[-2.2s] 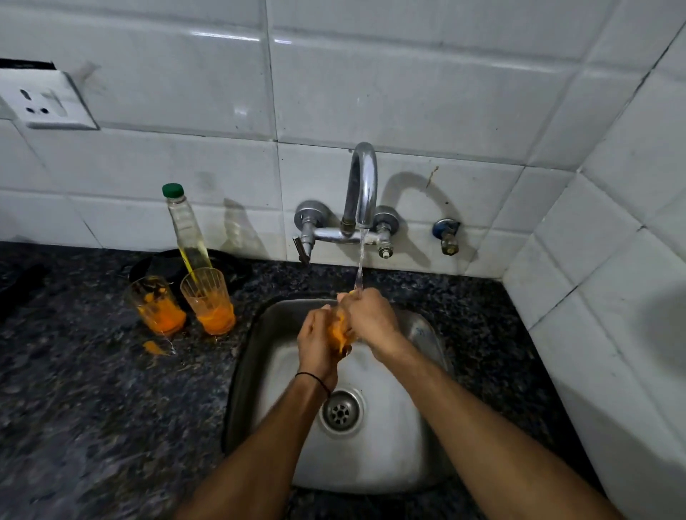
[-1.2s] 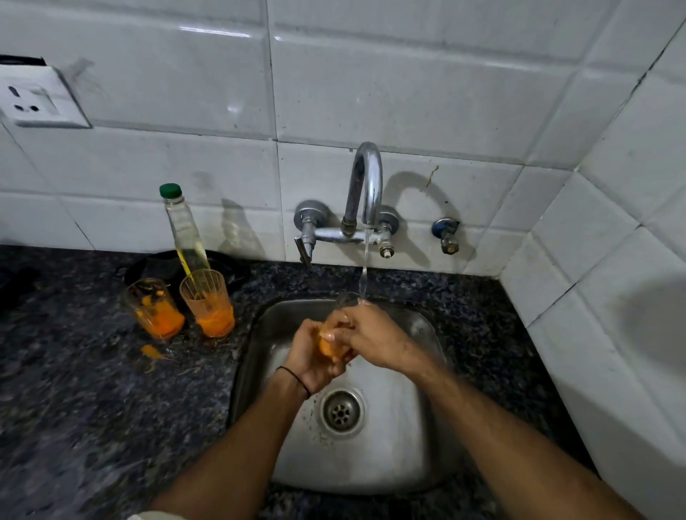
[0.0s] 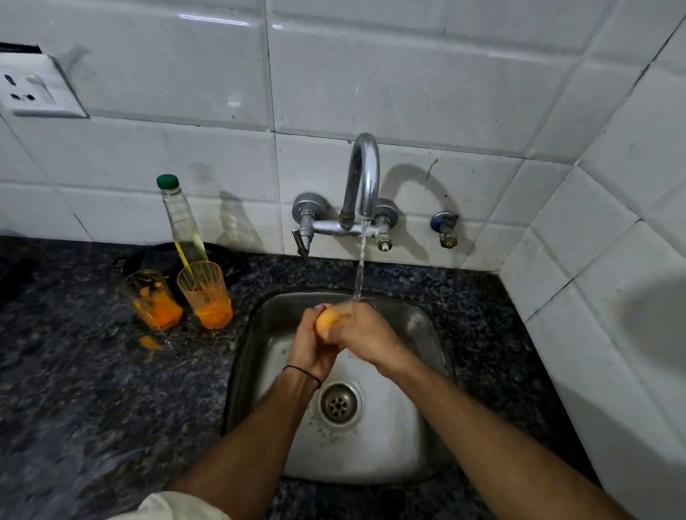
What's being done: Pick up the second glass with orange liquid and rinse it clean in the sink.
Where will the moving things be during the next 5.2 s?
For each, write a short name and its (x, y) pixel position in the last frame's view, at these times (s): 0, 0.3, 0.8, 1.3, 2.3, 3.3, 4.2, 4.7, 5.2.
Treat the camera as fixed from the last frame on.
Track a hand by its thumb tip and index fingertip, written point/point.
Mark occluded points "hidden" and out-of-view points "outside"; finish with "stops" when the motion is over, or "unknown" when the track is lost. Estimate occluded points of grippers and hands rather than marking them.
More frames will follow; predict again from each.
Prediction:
clear ribbed drinking glass: (334, 321) (338, 323) (335, 326) (334, 334) (337, 326) (338, 338) (334, 344) (331, 333) (330, 331)
left hand: (324, 309)/(337, 310) (330, 311)/(351, 327) (329, 297)/(330, 304) (322, 281)/(323, 287) (325, 309)/(353, 322) (343, 325)/(355, 336) (327, 322)/(341, 337) (308, 315)/(316, 323) (313, 318)/(321, 320)
right hand: (325, 332)/(321, 328) (337, 346)/(331, 349) (352, 350)/(314, 321) (339, 306)/(321, 306) (342, 333)/(336, 333) (341, 348)/(334, 351) (354, 357)/(351, 358) (332, 371)/(318, 346) (313, 349)/(310, 337)

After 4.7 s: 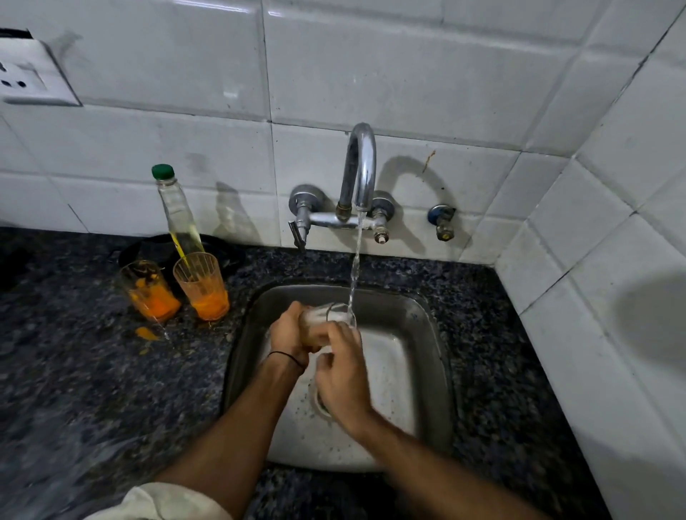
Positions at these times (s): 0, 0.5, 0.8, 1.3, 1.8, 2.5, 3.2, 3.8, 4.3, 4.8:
left hand: (305, 306)/(312, 314) (310, 309)/(317, 311) (308, 307)/(314, 314) (310, 309)/(317, 313) (314, 313)/(316, 318) (316, 309)/(325, 317) (331, 312)/(350, 328) (346, 353)/(354, 328) (363, 335)/(352, 301) (348, 343)/(351, 312)
right hand: (328, 362)/(314, 336) (309, 339)/(306, 328) (340, 357)/(319, 341) (318, 332)/(313, 330) (316, 354)/(315, 347) (335, 306)/(324, 326) (330, 340)/(332, 344) (366, 330)/(339, 333) (338, 321)/(341, 331) (381, 335)/(333, 329)

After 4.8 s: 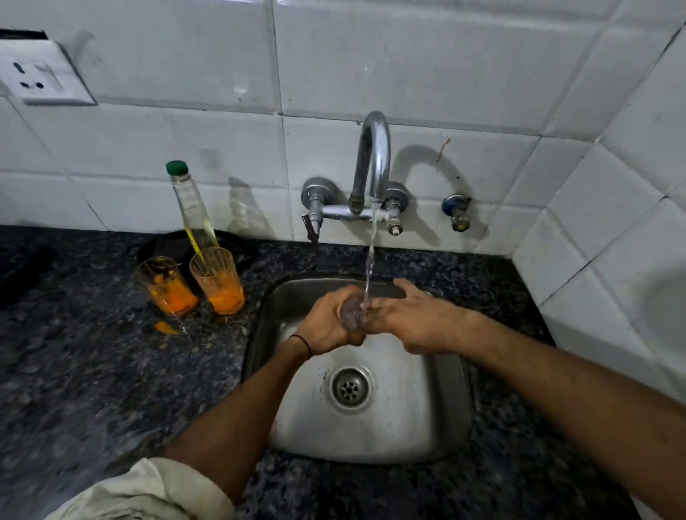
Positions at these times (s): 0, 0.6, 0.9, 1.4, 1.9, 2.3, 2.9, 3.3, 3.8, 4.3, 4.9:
clear ribbed drinking glass: (353, 313) (347, 298) (359, 307) (346, 312) (346, 320) (351, 321) (339, 348) (324, 351) (347, 323) (357, 314) (342, 316)
left hand: (363, 336)/(365, 305) (359, 306)/(357, 290) (365, 327)/(370, 295) (351, 334)/(357, 305) (347, 337)/(347, 315) (340, 346)/(355, 310) (334, 328)/(330, 316) (344, 367)/(352, 349) (367, 353)/(364, 316) (367, 332)/(355, 308) (353, 337)/(353, 306)
right hand: (396, 327)/(348, 322) (350, 334)/(337, 307) (384, 322)/(352, 314) (376, 338)/(348, 322) (336, 336)/(323, 324) (360, 348)/(330, 333) (341, 315)/(325, 321) (329, 335)/(336, 350) (369, 339)/(346, 335) (360, 321)/(353, 325) (375, 339)/(336, 326)

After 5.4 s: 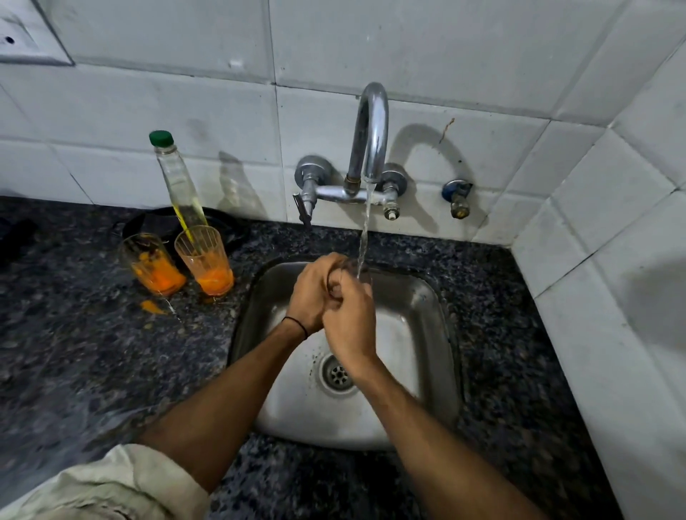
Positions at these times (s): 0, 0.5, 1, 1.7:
clear ribbed drinking glass: (339, 283) (342, 293) (357, 302) (357, 301)
left hand: (347, 284)/(348, 268) (349, 302)/(353, 283) (360, 313)/(357, 300) (351, 310)/(351, 303)
right hand: (336, 309)/(323, 289) (345, 317)/(337, 323) (329, 292)/(322, 316) (336, 291)/(328, 308)

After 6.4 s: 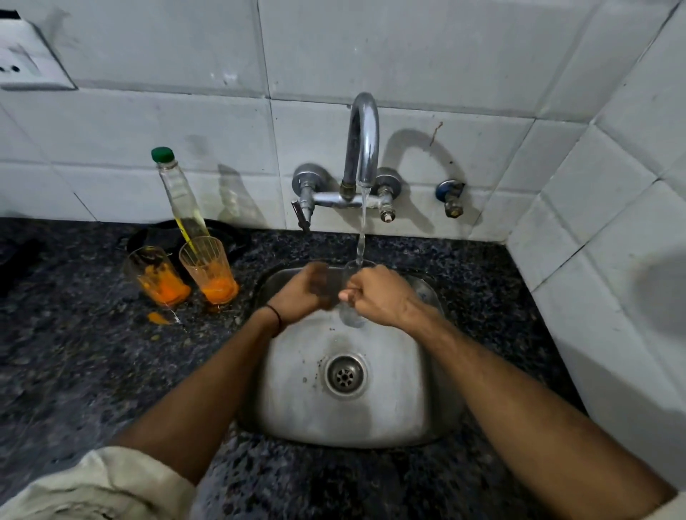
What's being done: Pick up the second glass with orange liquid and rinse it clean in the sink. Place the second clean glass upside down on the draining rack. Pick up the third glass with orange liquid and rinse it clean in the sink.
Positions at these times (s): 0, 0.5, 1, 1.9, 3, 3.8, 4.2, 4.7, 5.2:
clear ribbed drinking glass: (355, 295) (343, 290) (331, 298) (294, 317) outside outside outside hidden hidden
left hand: (331, 305)/(326, 270) (306, 216)/(297, 219) (350, 313)/(338, 279) (323, 320)/(302, 279) outside outside outside (199, 283)/(192, 251) (226, 277)/(212, 284)
right hand: (342, 293)/(357, 306) (336, 279)/(351, 295) (355, 293)/(351, 303) (272, 345)/(287, 301) outside outside outside (254, 298)/(248, 289) (296, 232)/(313, 205)

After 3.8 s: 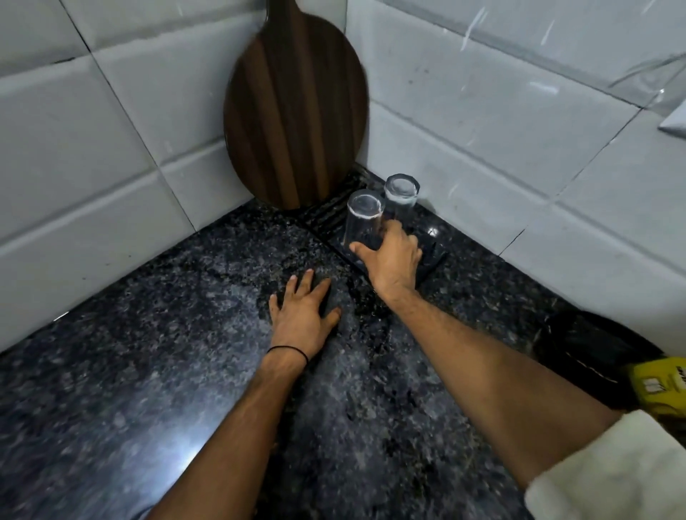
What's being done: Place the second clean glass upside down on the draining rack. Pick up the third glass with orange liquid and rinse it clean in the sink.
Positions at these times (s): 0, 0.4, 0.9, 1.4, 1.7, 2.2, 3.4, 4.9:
clear ribbed drinking glass: (363, 222) (390, 241) hidden hidden hidden hidden hidden hidden
left hand: (338, 306)/(326, 274) (454, 365)/(457, 355) outside outside outside outside outside outside
right hand: (354, 242)/(383, 229) (525, 345)/(520, 329) outside outside outside outside outside outside

